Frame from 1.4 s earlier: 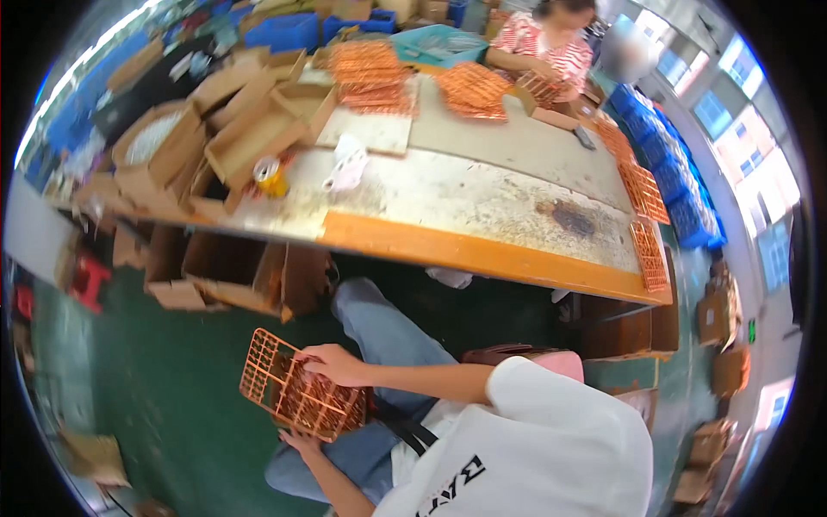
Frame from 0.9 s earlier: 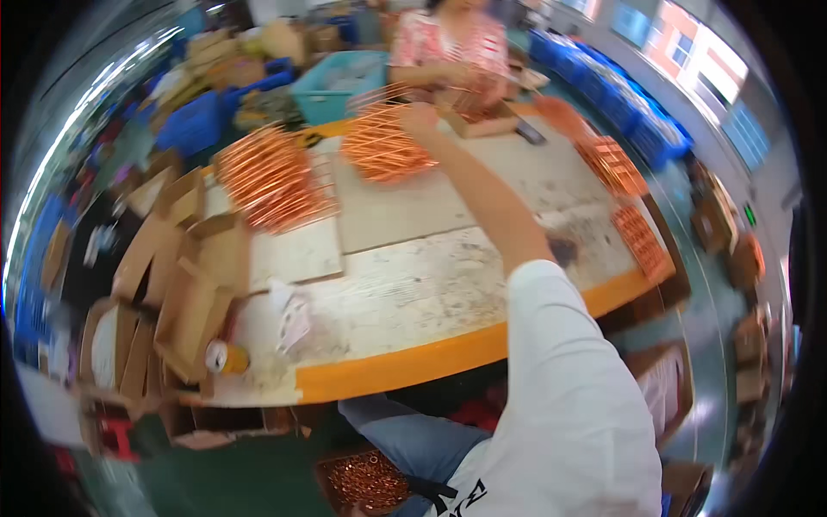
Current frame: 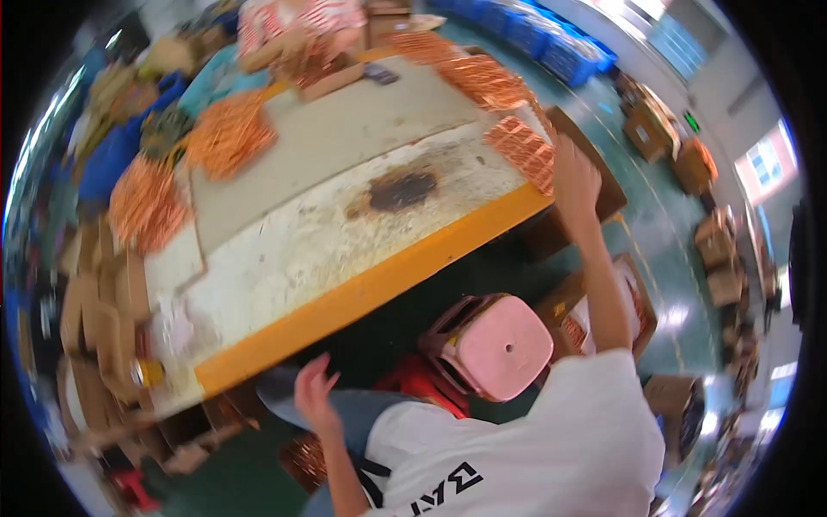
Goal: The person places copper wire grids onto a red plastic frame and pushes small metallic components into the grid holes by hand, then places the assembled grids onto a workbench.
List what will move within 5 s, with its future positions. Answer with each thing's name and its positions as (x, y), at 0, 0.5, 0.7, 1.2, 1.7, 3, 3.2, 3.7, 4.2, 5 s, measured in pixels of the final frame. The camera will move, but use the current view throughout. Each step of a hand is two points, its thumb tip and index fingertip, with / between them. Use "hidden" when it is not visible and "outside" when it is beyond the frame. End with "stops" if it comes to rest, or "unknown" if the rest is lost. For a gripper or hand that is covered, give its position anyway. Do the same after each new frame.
copper-colored grid frame with rings: (525, 153) (297, 502) (309, 489) (321, 473) (325, 462) (345, 458) (345, 457) (338, 456) (334, 460) (333, 461)
left hand: (316, 379)/(313, 365) (296, 511)/(290, 502) (317, 508)/(316, 509) (319, 489)/(316, 488) (318, 488)/(320, 481) (317, 482)/(323, 486) (320, 483)/(320, 483) (319, 479)/(321, 479) (317, 484)/(318, 481) (310, 481)/(315, 496)
right hand: (559, 165)/(559, 156) (277, 487)/(254, 474) (298, 494)/(298, 494) (307, 475)/(309, 473) (306, 464)/(304, 462) (304, 468)/(307, 469) (304, 465)/(305, 467) (303, 471)/(307, 469) (306, 467)/(305, 463) (306, 460)/(305, 455)

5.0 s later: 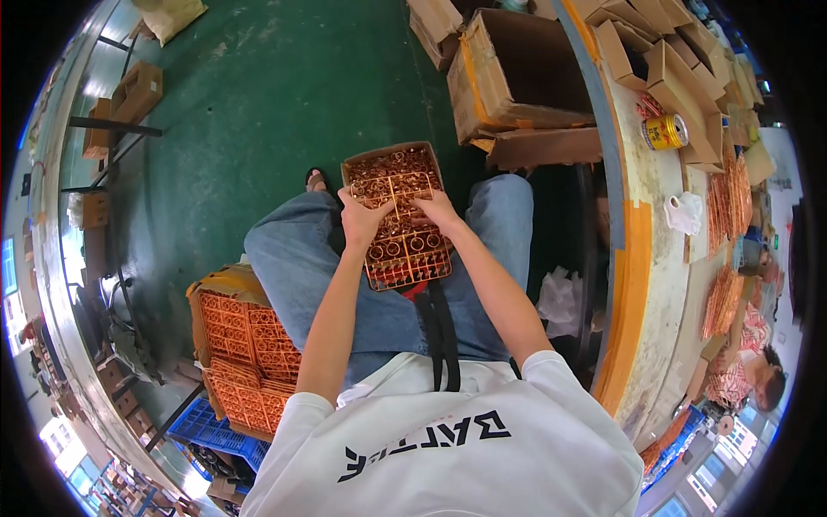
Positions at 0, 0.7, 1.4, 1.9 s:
copper-colored grid frame with rings: (399, 231) (401, 212) (396, 219) (393, 219)
left hand: (391, 204)/(359, 193) (376, 204)/(371, 202) (371, 209)/(370, 201) (360, 192)/(366, 195)
right hand: (415, 202)/(418, 198) (425, 229)/(431, 224) (414, 230)/(415, 226) (421, 222)/(414, 216)

